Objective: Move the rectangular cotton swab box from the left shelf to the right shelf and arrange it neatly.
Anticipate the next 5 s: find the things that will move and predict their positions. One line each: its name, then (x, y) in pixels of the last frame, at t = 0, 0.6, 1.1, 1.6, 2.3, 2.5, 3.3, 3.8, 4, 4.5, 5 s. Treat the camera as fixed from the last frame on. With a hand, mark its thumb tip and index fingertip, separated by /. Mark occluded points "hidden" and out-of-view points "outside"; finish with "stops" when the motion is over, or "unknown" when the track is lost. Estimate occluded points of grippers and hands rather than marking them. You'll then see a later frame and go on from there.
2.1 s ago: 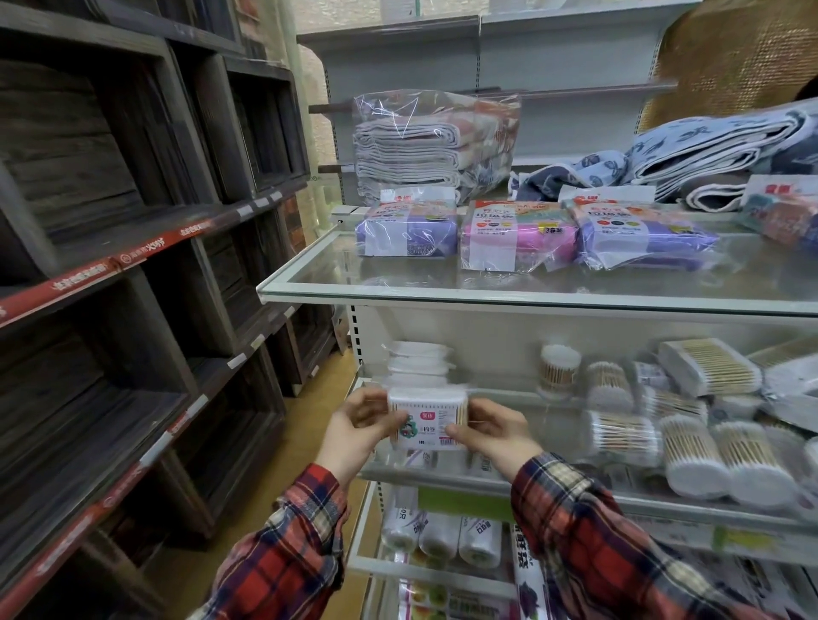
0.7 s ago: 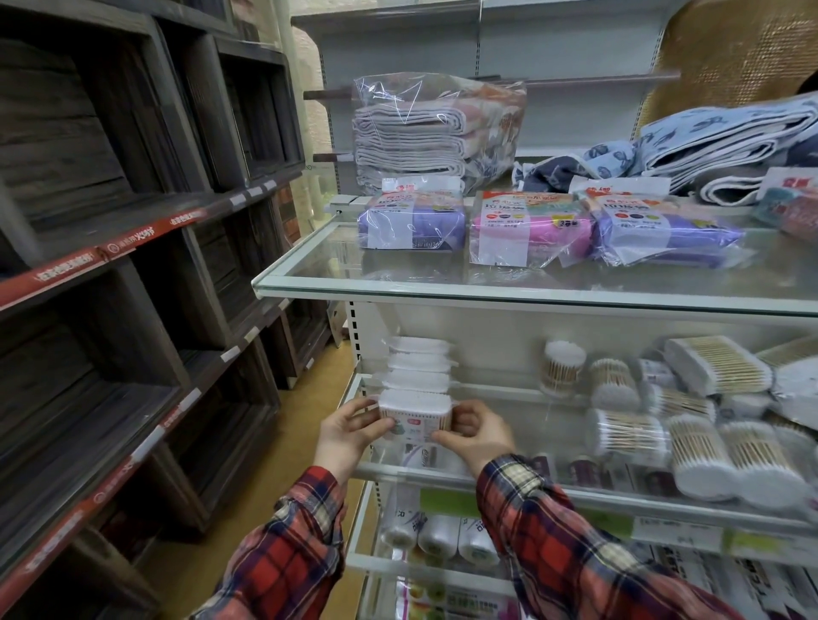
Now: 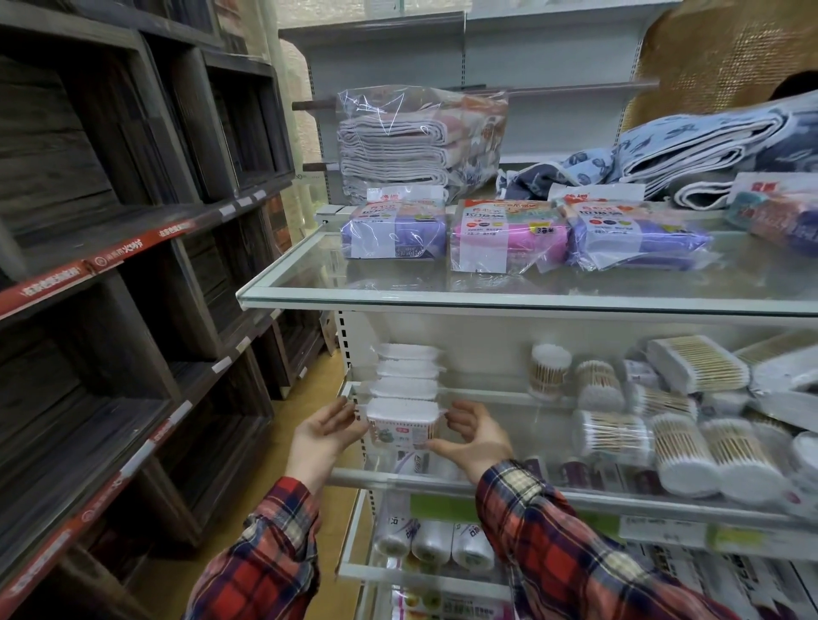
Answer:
rectangular cotton swab box: (698, 363) (698, 363) (698, 363) (698, 363) (684, 355) (678, 355) (668, 349) (631, 371) (614, 381) (587, 369) (571, 374)
left hand: (370, 424)/(348, 394) (435, 377)/(415, 336) (599, 399)/(572, 352) (715, 393)/(673, 353) (680, 371)/(636, 340) (671, 372)/(631, 340) (620, 342)/(614, 333) (610, 353)/(609, 361) (598, 371)/(602, 375) (571, 368)/(556, 363) (550, 375)/(540, 364)
right hand: (423, 446)/(450, 405) (487, 407)/(509, 367) (626, 398)/(649, 368) (742, 395)/(775, 370) (670, 364)/(710, 340) (670, 369)/(714, 345) (677, 368)/(707, 337) (653, 410)/(658, 346) (638, 425)/(640, 353) (634, 380)/(637, 361) (610, 387)/(613, 362)

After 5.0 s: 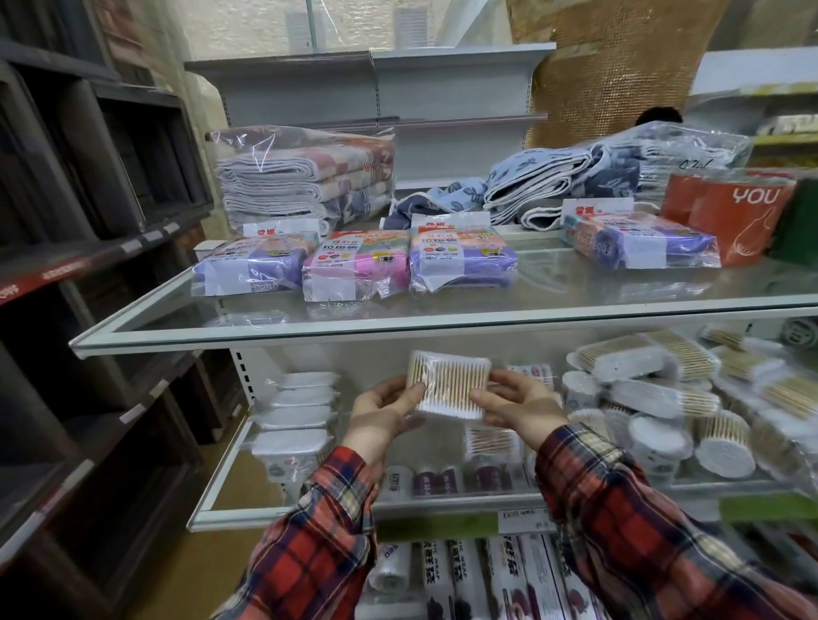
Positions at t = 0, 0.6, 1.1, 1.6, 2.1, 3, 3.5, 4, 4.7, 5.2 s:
rectangular cotton swab box: (449, 385) (439, 393) (433, 414) (429, 406) (418, 389) (400, 388) (381, 395) (375, 390) stops
left hand: (421, 389)/(416, 380) (388, 368)/(398, 391) (404, 394)/(410, 406) (396, 402)/(399, 404) (387, 394)/(380, 377) (390, 402)/(377, 374) (387, 422)/(343, 383) (379, 412)/(349, 394) (383, 410)/(353, 394) (419, 372)/(388, 364)
right hand: (471, 394)/(478, 370) (462, 416)/(471, 375) (459, 439)/(460, 400) (462, 425)/(449, 388) (433, 385)/(450, 374) (406, 395)/(418, 381) (400, 404)/(408, 397) (389, 403)/(393, 389) (386, 401)/(396, 383) (422, 377)/(440, 353)

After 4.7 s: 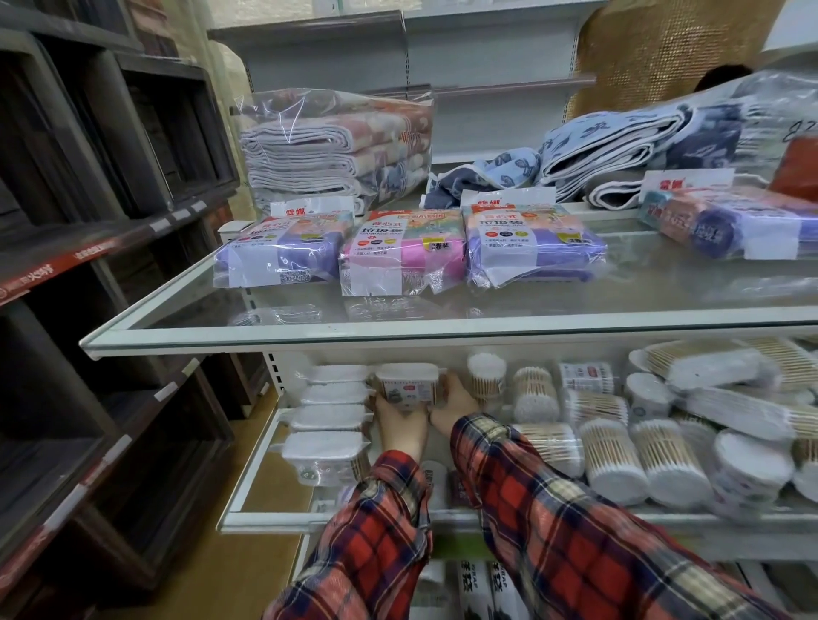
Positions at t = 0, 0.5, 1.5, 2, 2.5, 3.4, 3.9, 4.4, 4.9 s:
rectangular cotton swab box: (702, 364) (702, 364) (719, 359) (698, 362) (676, 364) (598, 393) (592, 405) (559, 399) (535, 438)
left hand: (422, 410)/(388, 390) (465, 373)/(429, 360) (691, 361)/(651, 342) unknown
right hand: (425, 400)/(434, 379) (467, 377)/(486, 349) (741, 356)/(755, 361) unknown

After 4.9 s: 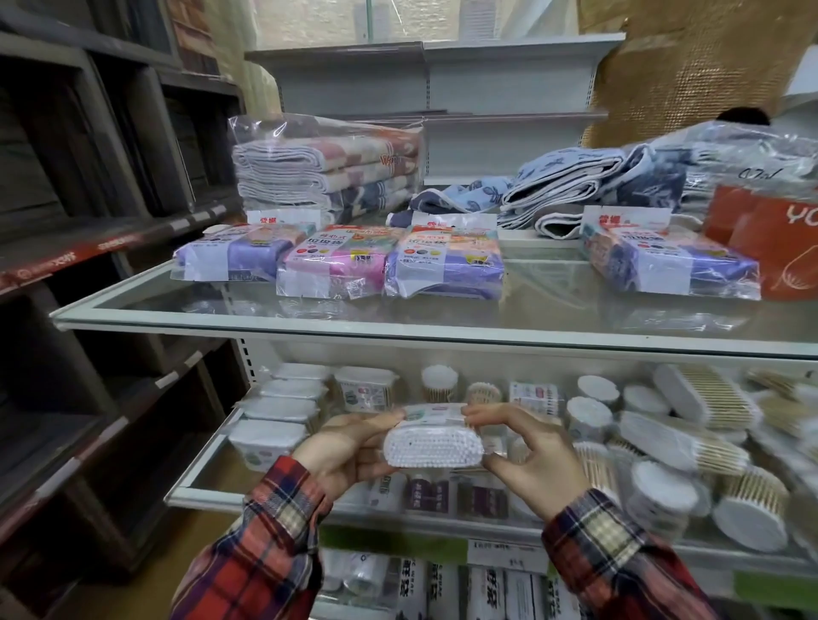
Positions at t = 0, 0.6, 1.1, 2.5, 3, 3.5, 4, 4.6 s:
rectangular cotton swab box: (433, 437) (412, 403) (395, 401) (362, 404) stops
left hand: (408, 416)/(412, 424) (384, 400)/(372, 395) (375, 405)/(364, 389) (372, 422)/(337, 404) (373, 421)/(339, 405) (467, 392)/(434, 367) (663, 397)/(616, 363) (655, 419)/(647, 426)
right hand: (479, 459)/(464, 425) (436, 390)/(447, 382) (405, 406)/(421, 389) (387, 414)/(393, 409) (383, 413)/(388, 406) (478, 400)/(485, 376) (701, 405)/(724, 393) (675, 444)/(722, 440)

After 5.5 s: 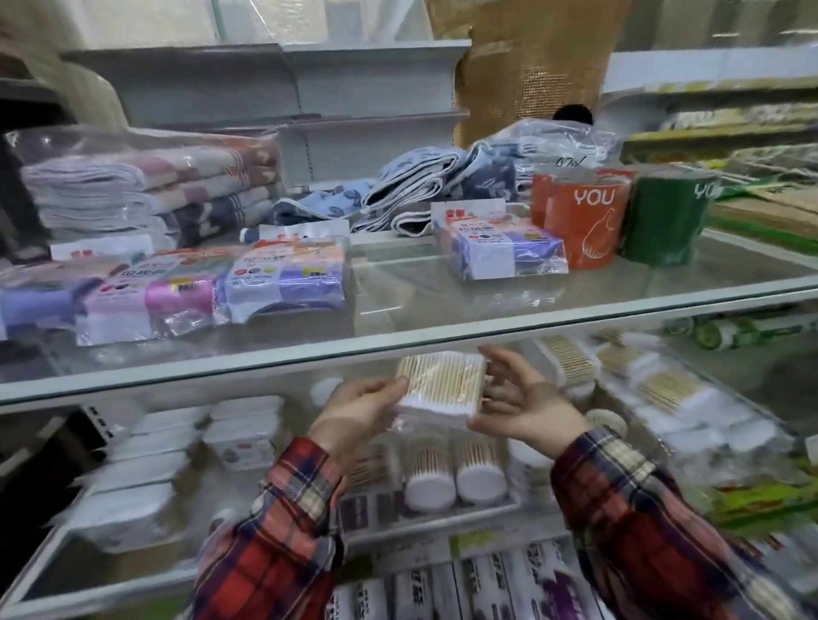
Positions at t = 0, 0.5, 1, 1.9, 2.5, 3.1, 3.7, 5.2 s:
rectangular cotton swab box: (440, 385) (369, 426) (336, 437) (298, 444) (308, 475) (305, 439) (260, 472) (242, 464)
left hand: (409, 385)/(416, 390) (328, 442)/(333, 427) (296, 460)/(298, 432) (278, 483)/(264, 435) (271, 486)/(266, 443) (222, 509)/(237, 457) (244, 532)/(216, 476) (247, 490)/(204, 468)
right hand: (473, 429)/(474, 356) (390, 427)/(394, 404) (354, 434)/(358, 404) (343, 406)/(347, 405) (315, 453)/(318, 459) (317, 439)/(335, 402) (269, 472)/(280, 435) (245, 505)/(275, 439)

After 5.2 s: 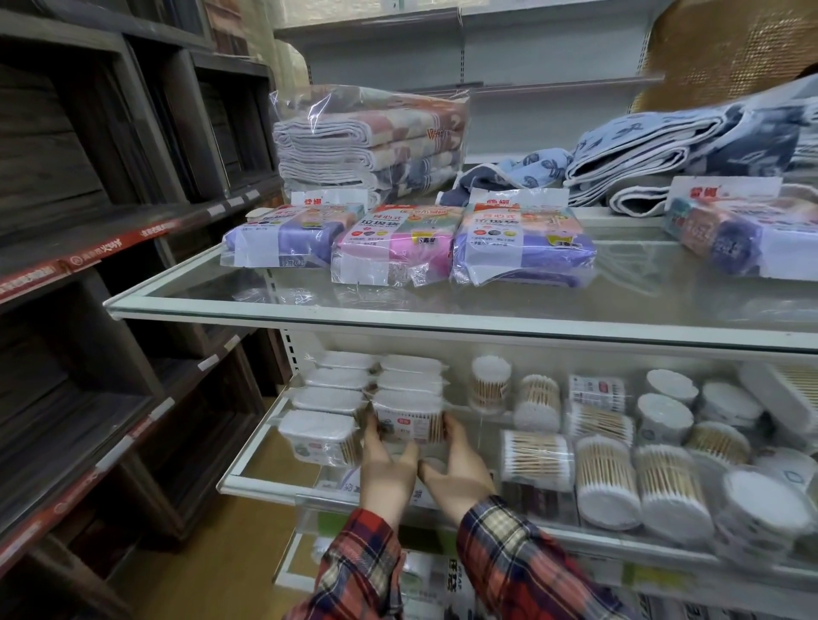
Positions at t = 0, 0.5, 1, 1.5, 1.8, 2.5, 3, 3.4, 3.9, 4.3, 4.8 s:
rectangular cotton swab box: (786, 398) (786, 398) (786, 398) (786, 398) (786, 398) (817, 396) outside (781, 397) (632, 390) (553, 396) (498, 425)
left hand: (414, 443)/(376, 411) (413, 447)/(376, 415) (461, 441)/(419, 402) (670, 410)/(625, 360) (804, 412)/(745, 356) (802, 418)/(746, 373) (798, 416)/(736, 371) (690, 400)/(674, 356) (567, 406)/(567, 359) (510, 416)/(509, 374) (463, 434)/(460, 400)
right hand: (417, 457)/(444, 403) (425, 463)/(447, 406) (460, 434)/(474, 386) (696, 424)/(691, 387) outside (801, 412)/outside (808, 423)/outside (793, 415)/outside (677, 404)/(673, 394) (598, 401)/(597, 396) (534, 402)/(527, 414)

